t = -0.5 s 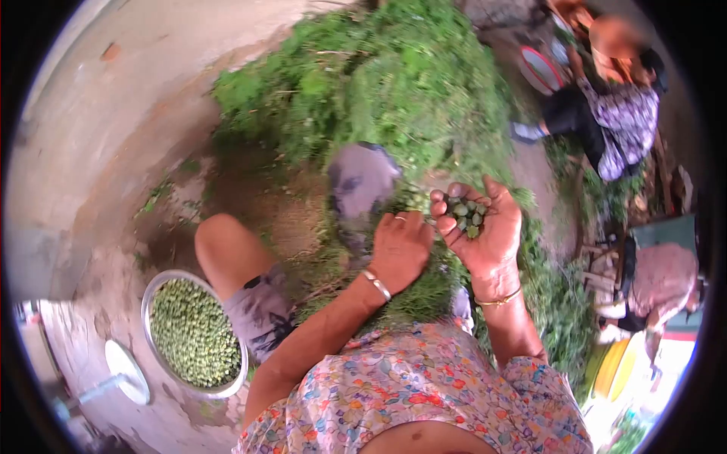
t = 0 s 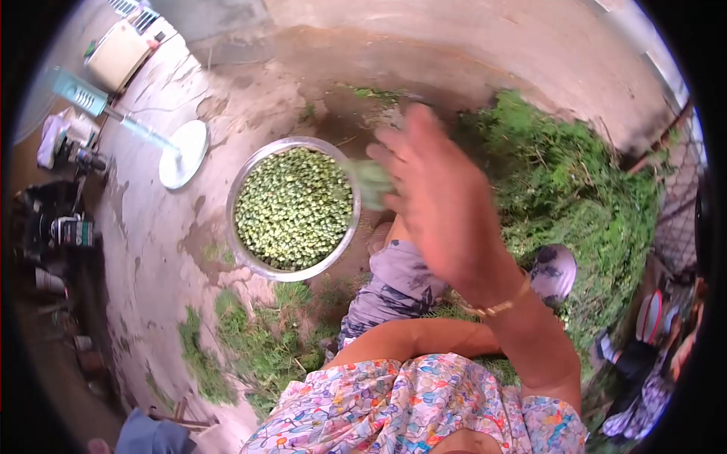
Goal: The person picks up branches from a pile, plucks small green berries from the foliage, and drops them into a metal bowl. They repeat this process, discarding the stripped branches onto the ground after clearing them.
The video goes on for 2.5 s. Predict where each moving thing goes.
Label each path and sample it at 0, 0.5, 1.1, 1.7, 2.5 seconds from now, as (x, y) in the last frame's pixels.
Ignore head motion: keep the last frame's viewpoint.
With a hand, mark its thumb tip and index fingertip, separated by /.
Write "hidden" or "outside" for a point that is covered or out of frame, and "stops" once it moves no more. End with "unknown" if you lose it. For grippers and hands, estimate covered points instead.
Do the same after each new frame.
leafy cypress branch with green berries: (483, 323) (521, 314) (549, 364) (543, 359) (556, 359)
left hand: (402, 199)/(397, 178) (560, 302)/(562, 301) (545, 353)/(546, 351) stops
right hand: (428, 133)/(396, 122) (571, 240)/(555, 236) (564, 376)/(567, 371) (536, 370)/(546, 355) (577, 363)/(575, 371)

